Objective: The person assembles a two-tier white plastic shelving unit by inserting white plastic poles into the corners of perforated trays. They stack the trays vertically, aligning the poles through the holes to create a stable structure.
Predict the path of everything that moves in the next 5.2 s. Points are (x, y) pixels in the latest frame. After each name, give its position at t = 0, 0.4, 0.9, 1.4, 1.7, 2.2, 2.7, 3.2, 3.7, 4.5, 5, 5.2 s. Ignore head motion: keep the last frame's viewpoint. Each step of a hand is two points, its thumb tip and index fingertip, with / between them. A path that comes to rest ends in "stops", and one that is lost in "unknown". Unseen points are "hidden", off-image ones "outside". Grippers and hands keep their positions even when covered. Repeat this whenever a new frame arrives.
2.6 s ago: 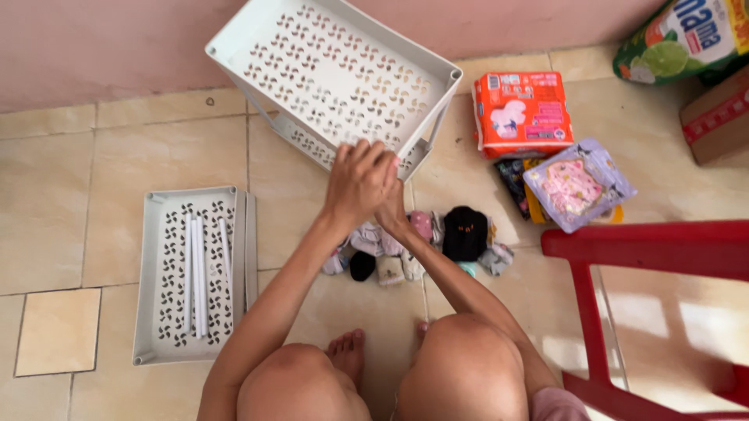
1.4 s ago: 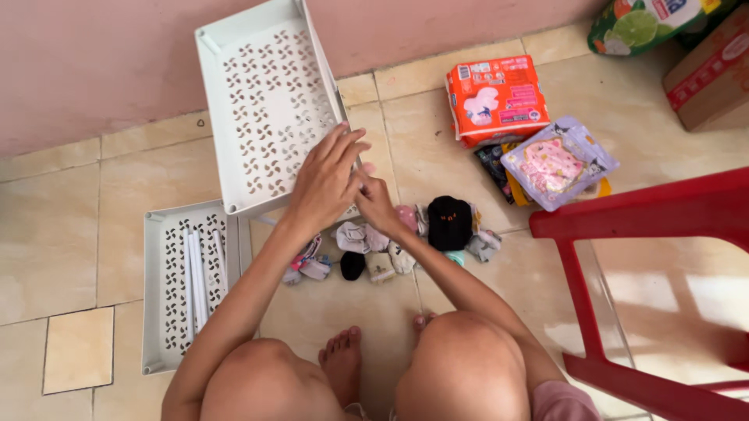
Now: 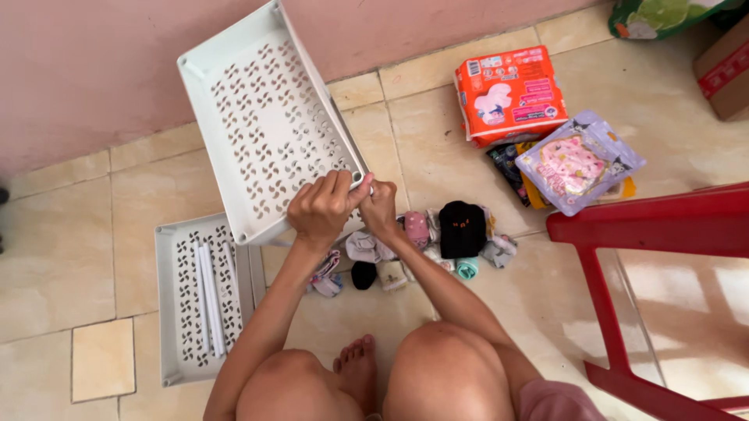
two-tier white plastic shelf: (275, 131) (281, 120) (284, 126) (315, 119) (311, 127) (308, 123) (310, 121) (317, 117) (282, 128) (257, 132) (295, 114) (275, 123)
left hand: (369, 171)/(341, 191) (349, 173)/(341, 187) (339, 179)/(337, 190) (279, 192)/(279, 191) (216, 219)/(209, 208) (258, 216)/(286, 202) (198, 176)/(215, 163) (240, 190)/(246, 177) (280, 184)/(291, 180) (284, 187)/(292, 179) (283, 187)/(291, 178) (259, 196)/(262, 176)
right hand: (361, 180)/(360, 193) (353, 200)/(367, 207) (354, 200)/(357, 204) (307, 217)/(308, 211) (306, 218)/(308, 201) (433, 21)/(410, 33) (430, 105)/(415, 112) (442, 94)/(435, 88) (159, 166)/(140, 132) (149, 198)/(136, 162) (119, 143)/(94, 93) (285, 42)/(272, 22)

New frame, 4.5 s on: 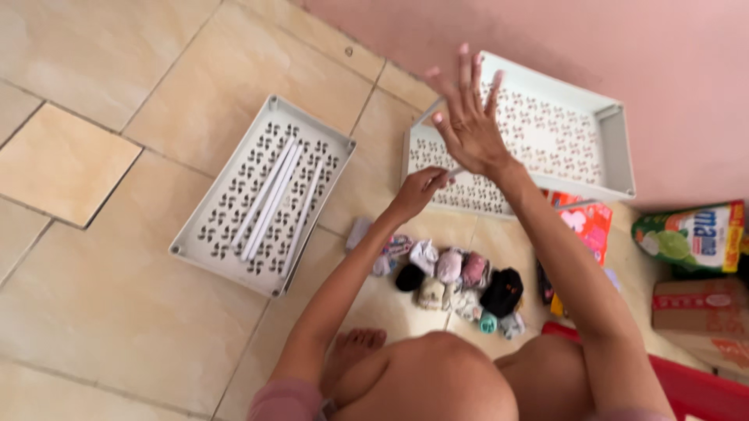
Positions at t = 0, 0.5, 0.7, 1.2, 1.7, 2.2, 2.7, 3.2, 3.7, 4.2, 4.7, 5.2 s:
two-tier white plastic shelf: (527, 140) (524, 144) (537, 145) (524, 144) (529, 148) (536, 123) (552, 147) (542, 146) (551, 169) (551, 169) (551, 169) (557, 160)
left hand: (443, 176)/(450, 174) (449, 178)/(455, 175) (461, 176)/(462, 160) (478, 145)/(459, 118) (470, 143)/(453, 139) (454, 86)/(450, 90) (543, 172)/(499, 131) (495, 37)/(485, 46) outside (539, 16)/outside (599, 89)/(585, 28) (565, 182)/(558, 125)
right hand: (434, 111)/(433, 72) (500, 68)/(512, 17) (608, 113)/(617, 97) (629, 187)/(604, 179) (635, 185)/(596, 177) (606, 195)/(589, 190) (574, 240)/(557, 229) (575, 210)/(626, 193) (664, 171)/(677, 158) (684, 202)/(683, 191) (690, 164)/(693, 153) (679, 69)/(678, 65)

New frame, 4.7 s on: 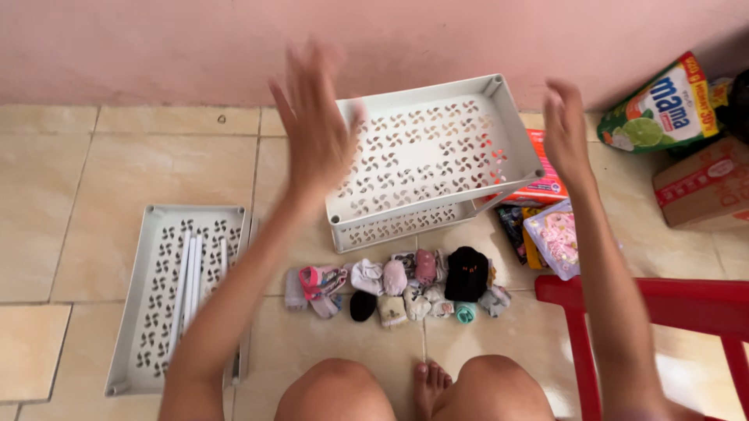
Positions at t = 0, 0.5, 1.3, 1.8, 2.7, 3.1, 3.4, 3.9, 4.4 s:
two-tier white plastic shelf: (424, 160) (424, 150) (421, 154) (420, 159) (396, 148) (400, 143) (398, 139) (401, 135) (410, 130)
left hand: (364, 103)/(325, 47) (417, 184)/(389, 129) (418, 185)/(384, 138) (408, 176)/(376, 136) (302, 146)/(302, 143) (358, 198)/(354, 212) (370, 194)/(378, 191) (297, 128)/(293, 113) (295, 151)/(297, 142)
right hand: (548, 97)/(550, 81) outside (523, 109)/(536, 86) (471, 157)/(488, 111) (381, 268)/(412, 221) (467, 221)/(477, 201) (499, 196)/(526, 178) (446, 225)/(444, 220) (480, 202)/(479, 202)

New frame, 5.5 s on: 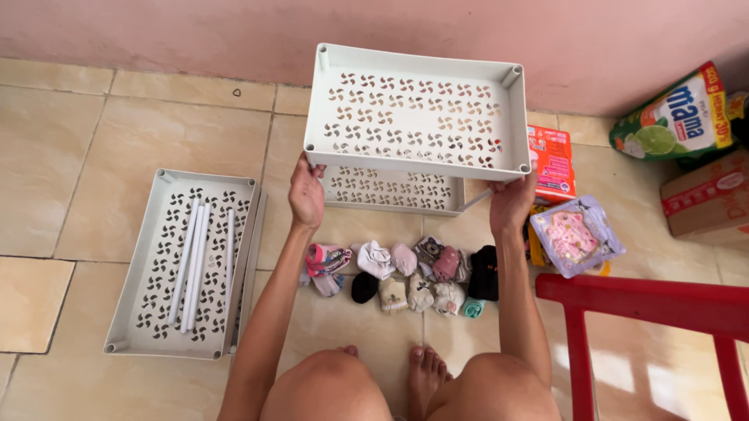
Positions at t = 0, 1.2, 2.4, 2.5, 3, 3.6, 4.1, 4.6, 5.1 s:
two-tier white plastic shelf: (412, 126) (410, 122) (411, 151) (409, 163) (399, 165) (402, 157) (402, 150) (404, 159) (447, 135)
left hand: (299, 162)/(317, 150) (308, 164)/(322, 166) (361, 219)/(334, 173) (367, 227)/(341, 182) (317, 134)/(334, 127) (344, 110)/(364, 133) (353, 112)/(366, 129) (330, 213)/(322, 193) (349, 187)/(352, 177)
right hand: (532, 166)/(513, 166) (496, 28)/(498, 35) (407, 68)/(402, 70) (362, 73)/(363, 80) (343, 91)/(366, 114) (342, 91)/(350, 112) (337, 92)/(349, 110) (519, 98)/(520, 98) (507, 204)/(511, 205)

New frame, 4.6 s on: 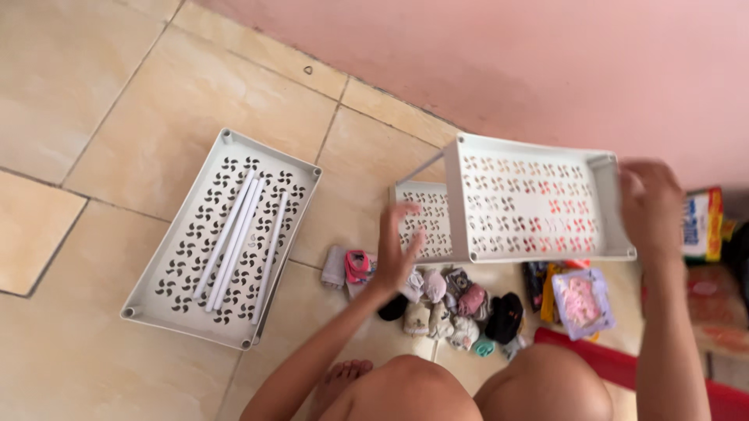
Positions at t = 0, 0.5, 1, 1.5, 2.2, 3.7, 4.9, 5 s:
two-tier white plastic shelf: (521, 205) (521, 183) (552, 185) (533, 174) (509, 184) (503, 175) stops
white plastic pole: (270, 257) (270, 257) (270, 257) (270, 257) (270, 257) (276, 239) (574, 126) (576, 143)
left hand: (423, 234)/(414, 211) (421, 207)/(426, 198) (457, 191)/(448, 163) (454, 169)/(449, 164) (441, 163)/(433, 159) (272, 287)/(261, 277) (581, 182)/(570, 152) (548, 206)/(545, 186)
right hand: (626, 177)/(624, 176) (543, 258)/(545, 260) (599, 258)/(615, 249) (622, 244)/(590, 232) (622, 232)/(589, 218) (265, 262)/(265, 261) (604, 151)/(588, 146) (604, 165)/(587, 167)

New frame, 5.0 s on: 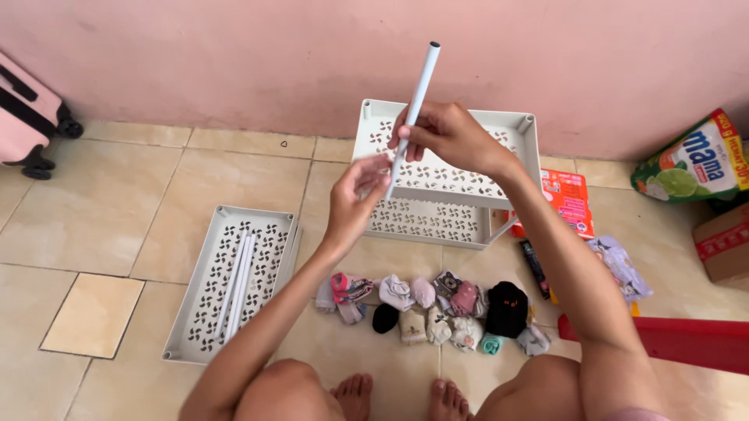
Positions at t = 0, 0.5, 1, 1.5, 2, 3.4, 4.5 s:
two-tier white plastic shelf: (445, 170) (445, 170) (438, 163) (441, 162) (439, 160) (433, 156) (425, 162)
white plastic pole: (411, 119) (381, 96) (359, 105) (327, 119) (338, 130) (374, 106) (345, 123)
left hand: (389, 176)/(389, 161) (339, 176)/(334, 163) (338, 182)/(342, 169) (353, 192)/(343, 169) (353, 192)/(343, 167) (350, 192)/(342, 162) (342, 198)/(336, 169)
right hand: (401, 130)/(398, 135) (370, 100)/(373, 102) (345, 113)/(352, 115) (321, 131)/(329, 115) (335, 145)/(337, 147) (347, 119)/(354, 147) (325, 144)/(327, 143)

